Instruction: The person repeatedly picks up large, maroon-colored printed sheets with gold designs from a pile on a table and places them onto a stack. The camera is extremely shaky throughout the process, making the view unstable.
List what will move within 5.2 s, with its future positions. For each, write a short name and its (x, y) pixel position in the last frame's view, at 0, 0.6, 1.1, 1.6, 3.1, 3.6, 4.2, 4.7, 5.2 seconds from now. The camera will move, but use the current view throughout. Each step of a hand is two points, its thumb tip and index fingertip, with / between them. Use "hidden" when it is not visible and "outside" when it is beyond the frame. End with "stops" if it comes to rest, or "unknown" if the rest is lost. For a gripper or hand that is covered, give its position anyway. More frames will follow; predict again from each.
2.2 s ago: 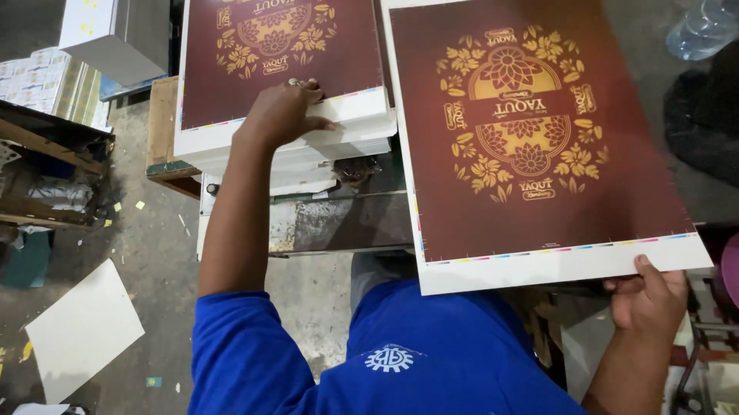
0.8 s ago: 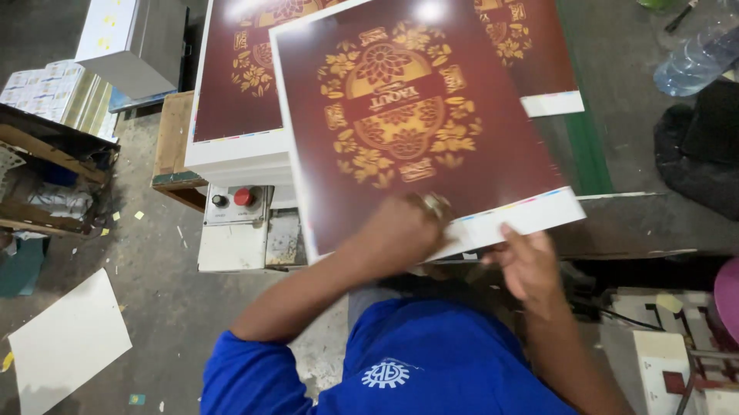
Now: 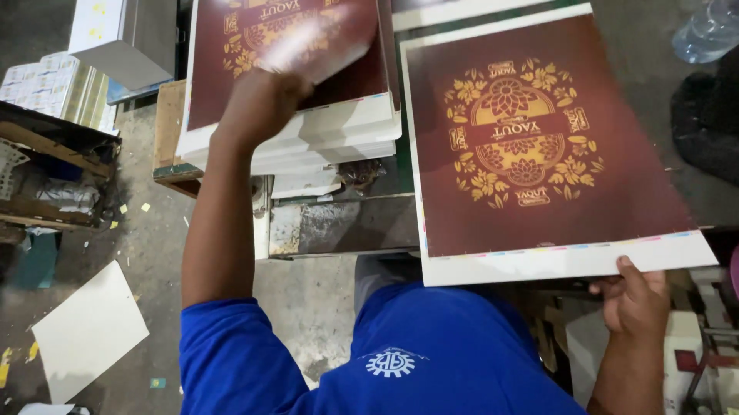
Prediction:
maroon sheet with gold design: (531, 144) (497, 76) (528, 38) hidden hidden hidden hidden hidden hidden
maroon sheet with gold design: (277, 46) (293, 106) (383, 112) (512, 126) (505, 32) hidden hidden hidden hidden
maroon sheet with gold design: hidden (185, 84) (185, 84) (185, 84) (352, 118) (469, 115) (504, 124) (484, 69) outside
maroon sheet with gold design: hidden hidden hidden hidden (255, 60) (255, 60) (255, 60) (246, 52) (287, 79)
left hand: (315, 99)/(316, 97) (361, 172)/(357, 156) (447, 252)/(444, 227) (347, 133)/(327, 89) (459, 240)/(453, 218) (358, 154)/(356, 142) (353, 133)/(320, 98) (306, 97)/(303, 100) (400, 191)/(388, 169)
right hand: (622, 258)/(626, 245) (562, 165)/(563, 153) (494, 220)/(485, 212) (633, 247)/(632, 239) (474, 230)/(459, 207) (593, 235)/(598, 213) (610, 236)/(618, 219) (576, 167)/(581, 147) (425, 205)/(413, 189)

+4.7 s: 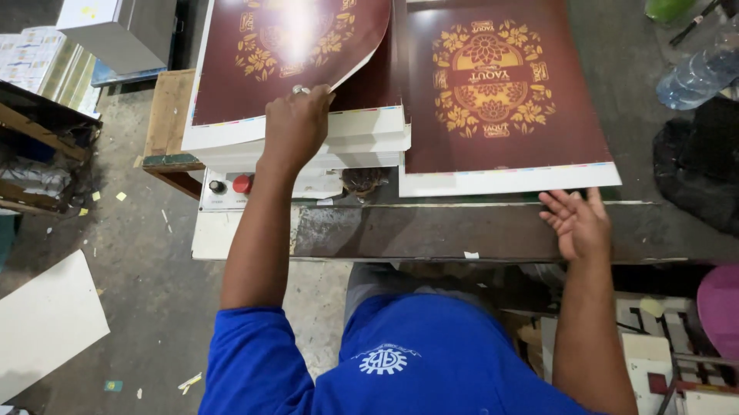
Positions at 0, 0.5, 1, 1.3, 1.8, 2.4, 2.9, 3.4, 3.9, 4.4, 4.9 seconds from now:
maroon sheet with gold design: (499, 92) outside outside outside outside hidden hidden hidden hidden hidden hidden
maroon sheet with gold design: (289, 46) (329, 77) (345, 38) (415, 70) (506, 93) (489, 30) outside outside hidden hidden hidden
maroon sheet with gold design: hidden (223, 11) (223, 11) (223, 11) (223, 11) outside outside (456, 21) (507, 69) (495, 28) outside
left hand: (331, 98)/(327, 100) (414, 199)/(405, 176) (397, 169)/(392, 140) (362, 123)/(364, 102) (358, 126)/(334, 99) (334, 77)/(334, 76) (442, 123)/(438, 113) (355, 104)/(340, 77) (334, 83)/(332, 70) (347, 69)/(345, 62) (428, 122)/(419, 106)
right hand: (575, 193)/(579, 175) (433, 215)/(422, 199) (463, 171)/(459, 165) (508, 180)/(508, 175) (572, 220)/(578, 211) (536, 120)/(532, 117) (451, 146)/(438, 134) (544, 155)/(546, 144) (592, 204)/(595, 191) (559, 126)/(559, 119) (453, 163)/(445, 145)

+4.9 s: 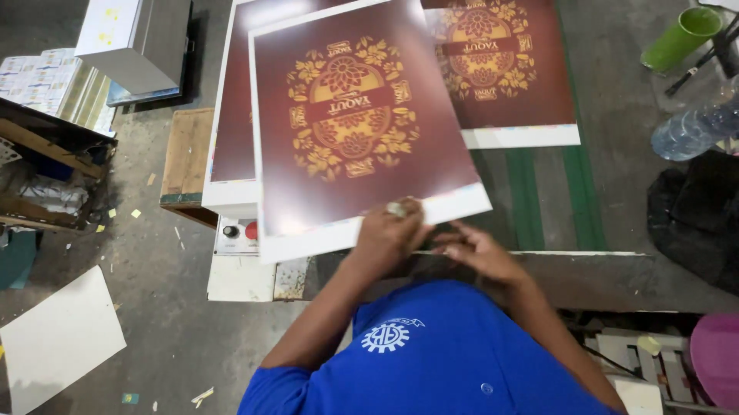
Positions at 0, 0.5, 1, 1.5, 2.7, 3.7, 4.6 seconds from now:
maroon sheet with gold design: (358, 124) (461, 129) (522, 163) (496, 109) hidden hidden hidden
maroon sheet with gold design: (231, 104) (231, 104) (231, 104) (304, 96) (504, 139) (498, 92) hidden
maroon sheet with gold design: hidden hidden hidden hidden (306, 98) (306, 87) (501, 138)
left hand: (429, 228)/(420, 212) (373, 192)/(361, 176) (358, 198)/(345, 165) (345, 170)/(342, 159) (360, 200)/(347, 165) (332, 158)/(329, 155) (368, 193)/(354, 158)
right hand: (454, 245)/(447, 219) (545, 237)/(546, 228) (592, 276)/(597, 266) (554, 190)/(553, 183) (604, 254)/(605, 244) (557, 190)/(564, 178) (594, 246)/(600, 231)

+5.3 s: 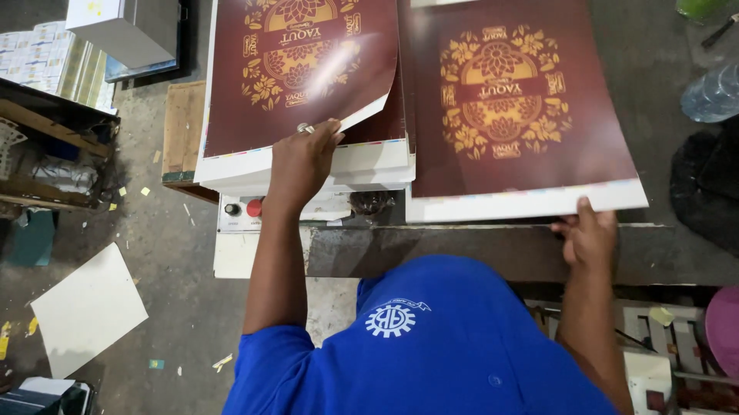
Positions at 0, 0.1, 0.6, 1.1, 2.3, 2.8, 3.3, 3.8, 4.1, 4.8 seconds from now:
maroon sheet with gold design: (512, 98) (508, 84) (505, 43) (505, 43) hidden hidden hidden hidden hidden hidden
maroon sheet with gold design: (298, 60) (299, 58) (338, 83) (449, 99) (507, 71) (516, 24) hidden hidden hidden hidden
maroon sheet with gold design: hidden hidden (218, 79) (218, 79) (300, 56) (361, 73) (478, 80) (526, 117) (511, 87) (528, 2)
maroon sheet with gold design: hidden hidden hidden hidden hidden (226, 70) (226, 70) (305, 56) (303, 53) (321, 47)
left hand: (340, 137)/(337, 124) (341, 137)/(338, 126) (413, 182)/(403, 176) (391, 169)/(384, 160) (340, 132)/(338, 125) (460, 187)/(448, 180) (373, 150)/(360, 127) (358, 150)/(349, 137) (342, 119)/(339, 118) (369, 138)/(363, 125)
right hand: (582, 198)/(586, 188) (577, 177)/(579, 170) (484, 198)/(480, 178) (555, 199)/(557, 183) (578, 156)/(569, 155) (470, 200)/(458, 179) (586, 199)/(589, 187) (617, 225)/(620, 213) (584, 188)/(587, 178) (499, 182)/(495, 164)

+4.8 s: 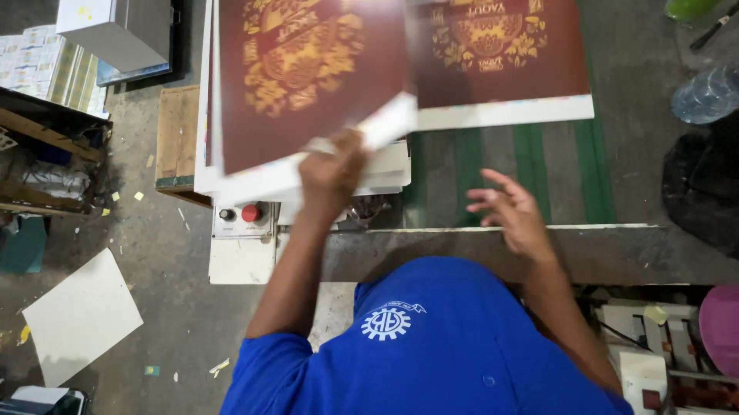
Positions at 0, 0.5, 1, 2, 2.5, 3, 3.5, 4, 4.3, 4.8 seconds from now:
maroon sheet with gold design: (309, 69) (421, 98) (524, 125) (502, 32) (502, 32) hidden hidden hidden hidden hidden
maroon sheet with gold design: hidden (252, 79) (252, 79) (324, 75) (442, 89) (530, 127) (500, 79) (513, 29) (513, 29) hidden
maroon sheet with gold design: hidden hidden hidden (205, 92) (205, 92) (205, 92) (289, 78) (347, 83) (403, 85) (518, 112)
left hand: (362, 150)/(356, 138) (407, 193)/(399, 166) (351, 175)/(336, 149) (377, 152)/(374, 132) (398, 179)/(390, 157) (350, 170)/(338, 150) (343, 166)/(325, 167) (435, 182)/(427, 158) (429, 191)/(424, 159) (350, 172)/(338, 139)
right hand: (495, 190)/(490, 171) (535, 197)/(533, 184) (621, 236)/(622, 225) (494, 183)/(491, 164) (538, 191)/(539, 180) (605, 232)/(609, 225) (567, 166)/(562, 161) (472, 194)/(464, 177) (512, 175)/(512, 162) (615, 221)/(620, 207)

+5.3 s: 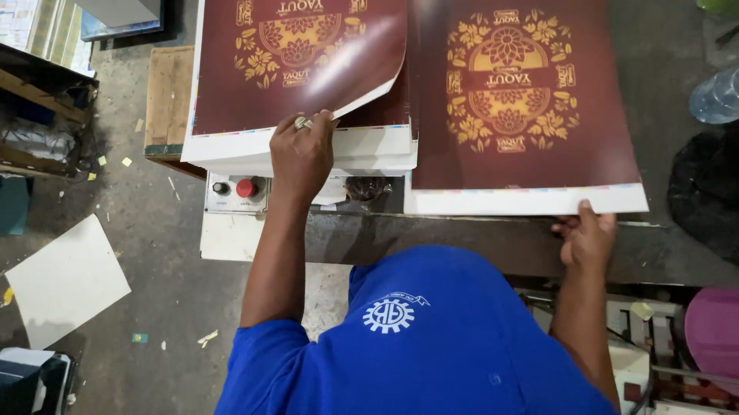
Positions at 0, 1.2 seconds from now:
maroon sheet with gold design: (517, 92) (575, 22)
maroon sheet with gold design: (294, 48) (460, 78)
left hand: (328, 121)/(329, 115) (383, 153)/(375, 128)
right hand: (584, 201)/(589, 191) (556, 189)/(559, 177)

